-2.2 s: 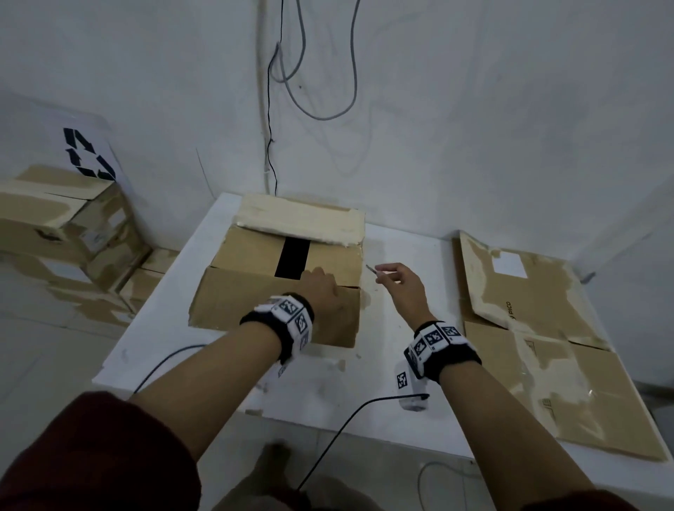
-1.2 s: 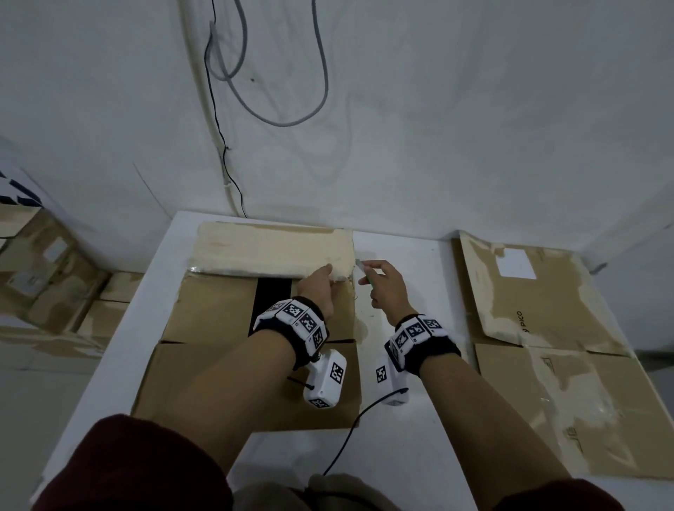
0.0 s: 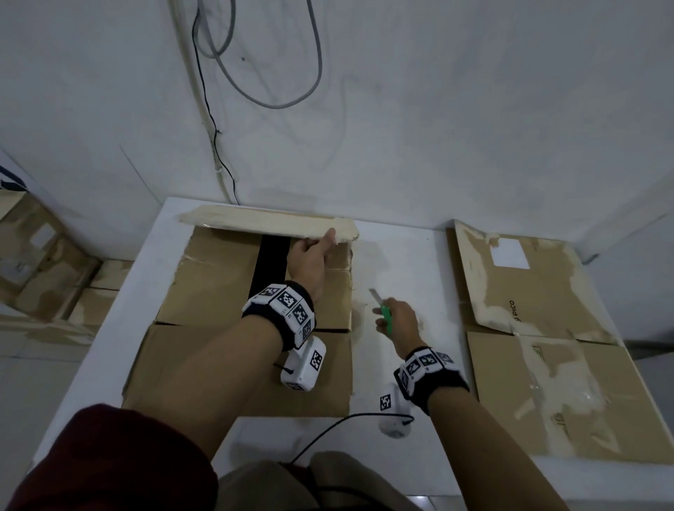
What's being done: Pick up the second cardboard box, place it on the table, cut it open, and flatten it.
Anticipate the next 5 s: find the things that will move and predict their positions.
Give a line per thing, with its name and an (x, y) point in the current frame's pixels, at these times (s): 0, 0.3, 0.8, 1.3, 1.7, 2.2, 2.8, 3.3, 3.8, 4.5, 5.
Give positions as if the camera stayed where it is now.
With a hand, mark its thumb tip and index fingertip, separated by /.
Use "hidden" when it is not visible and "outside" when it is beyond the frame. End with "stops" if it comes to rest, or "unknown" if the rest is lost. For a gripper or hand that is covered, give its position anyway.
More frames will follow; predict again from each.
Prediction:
brown PICO cardboard box: (253, 309) (253, 306) (273, 298) (270, 294) (270, 295) (261, 304) (262, 291) (217, 331) (239, 338) (249, 321) (240, 319)
green-handled knife: (384, 313) (387, 346) stops
left hand: (333, 233)/(326, 241) (330, 211)/(325, 229) (274, 240)/(241, 198) (258, 236)/(237, 200) (142, 221)/(126, 197) (178, 332)/(178, 296) (168, 343)/(160, 306) (148, 345)/(155, 359) (88, 297)/(123, 300) (239, 295)/(179, 261) (195, 325)/(202, 330)
right hand: (385, 304)/(381, 304) (393, 330)/(393, 332) (303, 237)/(328, 206) (300, 223)/(334, 206) (395, 279)/(417, 249) (315, 331)/(345, 286) (310, 368)/(321, 362) (254, 338)/(270, 319) (297, 301)/(307, 295) (271, 318)/(285, 304) (255, 300)/(284, 286)

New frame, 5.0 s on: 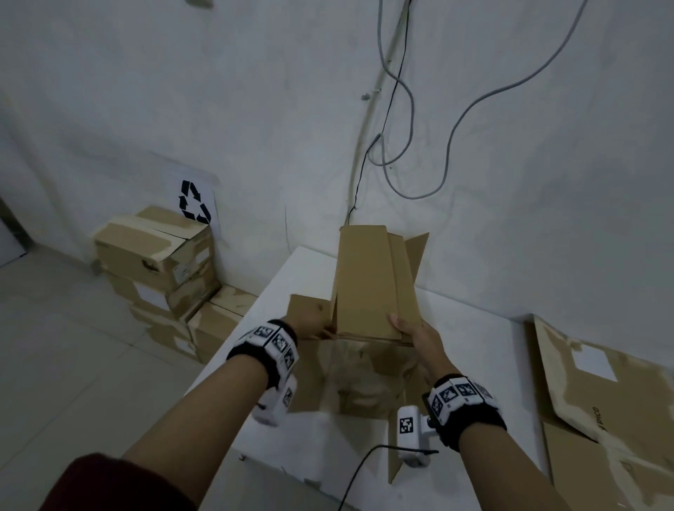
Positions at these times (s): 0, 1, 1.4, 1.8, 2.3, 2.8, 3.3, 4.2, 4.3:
brown PICO cardboard box: (363, 327) (361, 310) (353, 327) (343, 348) (342, 348) (341, 351) (343, 352) (347, 345) (347, 347)
left hand: (333, 323)/(334, 329) (362, 319)/(330, 270) (327, 308)/(324, 324) (310, 331)/(267, 322) (329, 359)/(332, 344) (321, 413)/(321, 385) (324, 395)/(323, 385) (356, 289)/(351, 275) (356, 288)/(351, 275)
right hand: (385, 311)/(395, 315) (380, 283)/(401, 287) (369, 317)/(390, 308) (393, 354)/(415, 354) (358, 369)/(369, 351) (341, 412)/(355, 389) (347, 399)/(355, 386) (372, 291)/(382, 283) (373, 292)/(382, 283)

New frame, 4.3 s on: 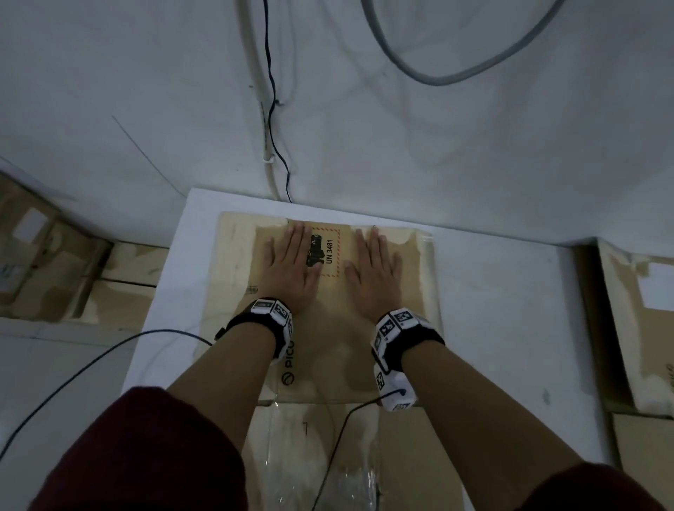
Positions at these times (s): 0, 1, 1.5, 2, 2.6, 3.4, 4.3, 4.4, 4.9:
brown PICO cardboard box: (324, 374) (325, 422) outside outside outside outside outside outside outside
left hand: (319, 263)/(305, 230) (254, 369)/(203, 366) (231, 463)/(191, 427) (316, 476)/(282, 438) outside/(621, 378) (649, 386)/(620, 354) (635, 414)/(605, 368) (647, 434)/(611, 384) (543, 493)/(512, 451)
right hand: (350, 260)/(362, 232) (412, 383)/(443, 360) (442, 462)/(453, 433) (590, 505)/(603, 462) outside outside outside outside outside/(672, 471)

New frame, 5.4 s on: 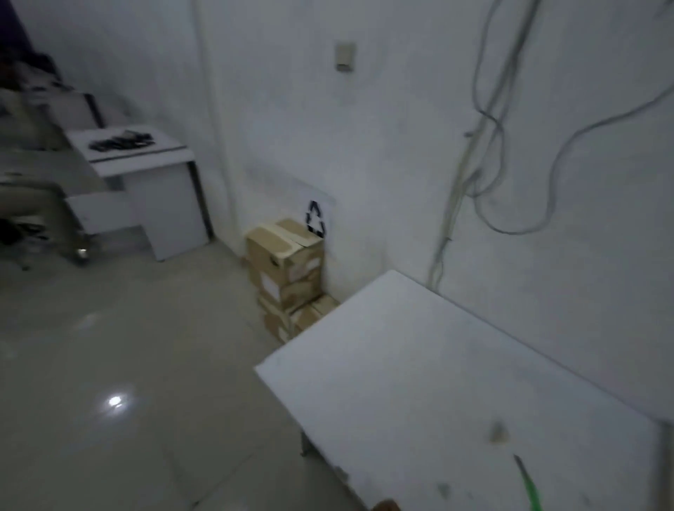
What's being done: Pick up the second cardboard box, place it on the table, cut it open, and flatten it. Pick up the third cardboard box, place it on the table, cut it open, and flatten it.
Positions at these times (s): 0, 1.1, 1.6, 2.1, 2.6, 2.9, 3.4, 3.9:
brown PICO cardboard box with taped seam: (313, 314) (313, 314) (313, 314) (313, 314) (325, 317) (327, 323) (313, 328) (276, 291)

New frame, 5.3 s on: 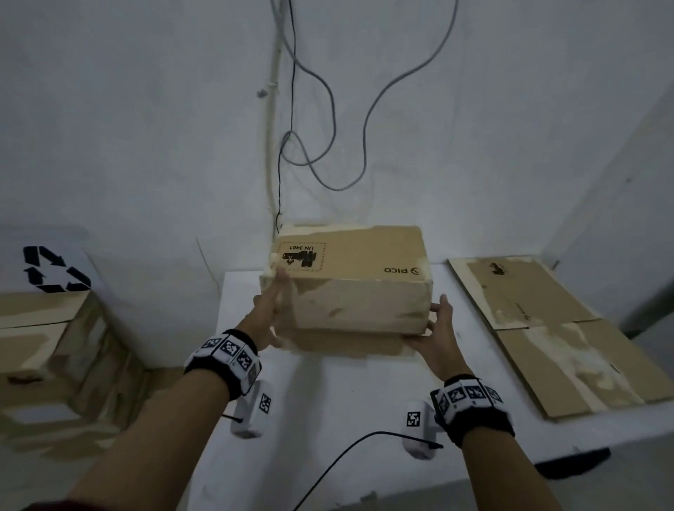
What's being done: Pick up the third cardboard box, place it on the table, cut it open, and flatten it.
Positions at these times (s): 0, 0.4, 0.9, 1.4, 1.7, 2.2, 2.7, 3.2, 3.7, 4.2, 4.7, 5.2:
green-handled knife: hidden (441, 356) (441, 356) (438, 354) (438, 358) (406, 271) (331, 293) (310, 295) (337, 320) (355, 331) (399, 360) (419, 361)
brown PICO cardboard box with taped seam: (350, 284) (354, 305) (326, 339) (332, 341) (341, 345) (353, 345) (341, 345) (340, 348) (342, 347) (343, 344) (347, 344) (353, 347)
left hand: (285, 266)/(281, 284) (293, 306)/(294, 297) (251, 306)/(277, 315) (291, 317)/(262, 333) (298, 322)/(269, 339) (304, 320)/(271, 312) (302, 317)/(304, 298) (304, 316)/(303, 299) (303, 322)/(304, 307) (356, 344)/(345, 325) (352, 343)/(343, 330) (401, 384)/(388, 354)
right hand: (439, 298)/(419, 306) (398, 374)/(418, 354) (400, 375)/(391, 376) (436, 368)/(441, 353) (441, 367)/(442, 366) (396, 267)/(390, 280) (321, 294)/(320, 292) (311, 294)/(311, 299) (347, 320)/(344, 324) (357, 327)/(358, 328) (406, 363)/(403, 364) (425, 365)/(418, 364)

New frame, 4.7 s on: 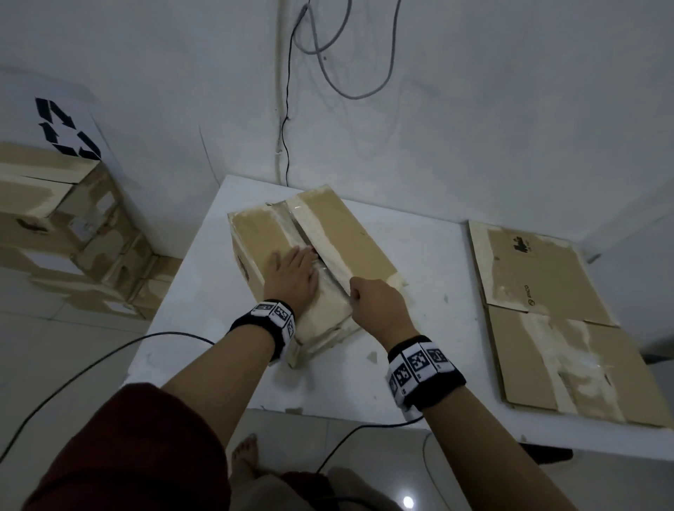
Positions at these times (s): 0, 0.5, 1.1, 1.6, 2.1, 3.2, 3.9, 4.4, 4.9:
green-handled knife: (352, 295) (373, 302) (385, 308) (384, 318) (411, 314) (385, 365) (403, 365) (427, 318) (406, 325)
brown PICO cardboard box with taped seam: (314, 270) (317, 273) (316, 271) (315, 274) (327, 287) (331, 290) (331, 288) (330, 292) (306, 299)
left hand: (316, 268)/(314, 254) (350, 320)/(351, 290) (352, 331)/(358, 292) (353, 330)/(359, 292) (347, 345)/(353, 313) (359, 319)/(338, 303) (379, 306)/(338, 289) (325, 316)/(320, 262) (360, 320)/(348, 264)
right hand: (364, 302)/(359, 302) (383, 310)/(375, 306) (383, 310)/(382, 310) (380, 320)/(378, 319) (404, 301)/(407, 306) (370, 351)/(372, 353) (388, 352)/(394, 356) (420, 308)/(420, 305) (405, 320)/(406, 320)

